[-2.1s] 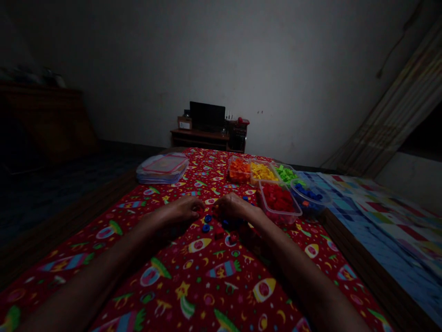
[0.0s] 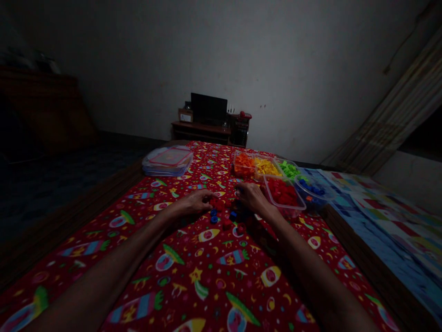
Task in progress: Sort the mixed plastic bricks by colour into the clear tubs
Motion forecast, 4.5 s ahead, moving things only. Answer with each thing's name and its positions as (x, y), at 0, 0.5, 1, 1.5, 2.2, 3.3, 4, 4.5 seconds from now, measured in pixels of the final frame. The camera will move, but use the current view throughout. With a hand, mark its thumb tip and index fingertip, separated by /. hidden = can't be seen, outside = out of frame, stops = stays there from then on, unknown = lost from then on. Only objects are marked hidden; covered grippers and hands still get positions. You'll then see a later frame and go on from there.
blue brick: (214, 212) (214, 212) (217, 213) (219, 199) (230, 193) hidden hidden hidden
blue brick: (233, 215) (233, 215) (233, 215) (231, 205) hidden hidden hidden hidden
left hand: (213, 207)/(218, 200) (213, 206)/(216, 200) (217, 220)/(220, 216) (219, 205)/(222, 202) (228, 196)/(229, 183) (219, 199)/(220, 196) (220, 202)/(220, 201) (220, 201)/(219, 201)
right hand: (240, 193)/(237, 196) (238, 190)/(235, 189) (237, 203)/(238, 204) (228, 212)/(227, 212) (225, 192)/(227, 193) (313, 153)/(306, 156) (311, 195)/(314, 198) (307, 198)/(314, 197)

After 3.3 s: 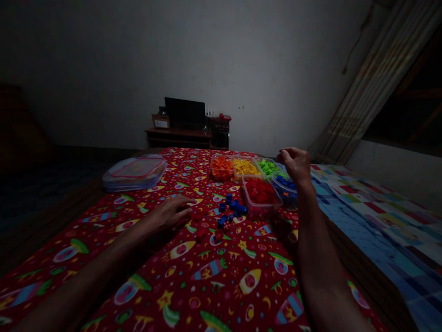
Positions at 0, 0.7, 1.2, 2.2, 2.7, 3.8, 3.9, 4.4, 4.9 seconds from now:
handful of red bricks: (202, 229) (202, 229) (202, 229) (202, 229) (202, 229) (200, 211) stops
left hand: (194, 209)/(197, 205) (195, 211)/(197, 210) (195, 210)/(197, 209) (190, 205)/(194, 211) (191, 218)/(198, 207) (202, 219)/(205, 205) (201, 216)/(205, 203) (202, 218)/(202, 208) (198, 217)/(199, 202)
right hand: (282, 151)/(277, 154) (287, 191)/(290, 193) (285, 194)/(291, 192) (228, 154)/(233, 159) (221, 190)/(226, 200) (210, 212)/(204, 205) (209, 211)/(204, 202) (213, 201)/(211, 202) (209, 211)/(207, 208)

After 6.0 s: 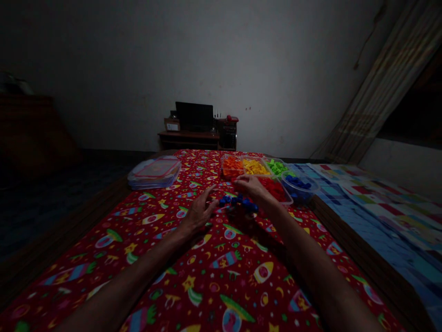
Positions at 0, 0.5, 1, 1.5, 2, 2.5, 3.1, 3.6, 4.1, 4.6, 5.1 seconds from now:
handful of blue bricks: (227, 200) (227, 200) (227, 200) (227, 200) (227, 200) (227, 200) (224, 202) (225, 199) (235, 185) hidden hidden
left hand: (217, 200)/(217, 186) (217, 208)/(224, 204) (218, 211)/(224, 211) (221, 212)/(225, 212) (219, 212)/(226, 212) (218, 210)/(225, 209) (211, 205)/(216, 197) (200, 203)/(205, 199) (210, 209)/(212, 201) stops
right hand: (235, 183)/(236, 182) (268, 170)/(270, 169) (281, 188)/(281, 193) (275, 180)/(266, 178) (278, 190)/(273, 192) (240, 193)/(234, 197) (230, 196)/(225, 195) (228, 200)/(227, 203) (231, 184)/(229, 180) (228, 196)/(226, 195) (231, 206)/(228, 205)

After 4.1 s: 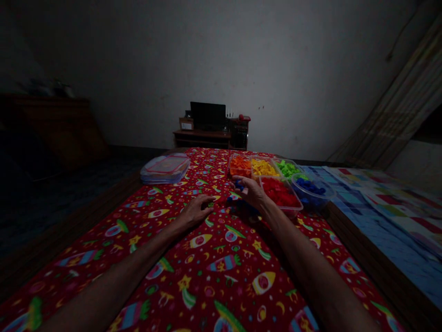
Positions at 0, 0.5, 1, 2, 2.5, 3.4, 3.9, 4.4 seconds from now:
handful of blue bricks: (238, 185) hidden hidden (248, 175) hidden hidden hidden hidden
left hand: (214, 208)/(216, 200) (213, 207)/(216, 201) (212, 207)/(216, 201) (209, 196)/(214, 196) (210, 197)/(214, 198) (206, 198)/(212, 194) (205, 198)/(211, 192) (206, 199)/(212, 197)
right hand: (236, 184)/(234, 180) (232, 196)/(231, 195) (234, 206)/(232, 206) (247, 171)/(248, 171) (308, 167)/(307, 170) (220, 200)/(221, 201) (224, 201)/(225, 204) (259, 172)/(260, 174)

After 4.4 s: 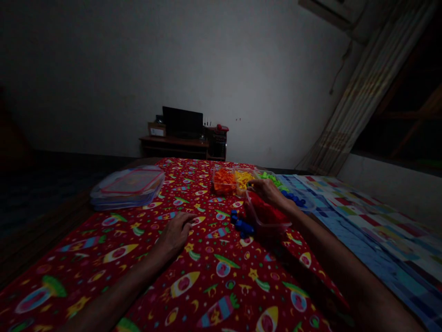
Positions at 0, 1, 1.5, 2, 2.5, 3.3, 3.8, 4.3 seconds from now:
right hand: (248, 187)/(249, 190) (257, 181)/(259, 185) (237, 176)/(236, 176) (230, 184)/(231, 182) (232, 184)/(234, 181) (233, 180)/(239, 180) (267, 174)/(273, 175) (262, 180)/(268, 182)

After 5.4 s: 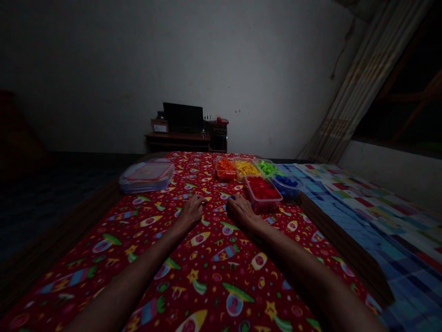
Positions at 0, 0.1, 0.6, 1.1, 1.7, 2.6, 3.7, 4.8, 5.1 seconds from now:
handful of blue bricks: (245, 209) (245, 209) (245, 209) (229, 210) (227, 205) (282, 176) hidden hidden hidden
handful of blue bricks: (238, 203) (238, 203) (238, 203) (238, 203) (219, 209) (224, 212) (222, 212) (260, 179) (288, 175)
blue brick: hidden hidden (204, 203) (206, 206) (211, 205) stops
left hand: (201, 204)/(208, 204) (201, 204)/(208, 203) (200, 202)/(206, 200) (207, 207)/(210, 204) (209, 209)/(216, 202) stops

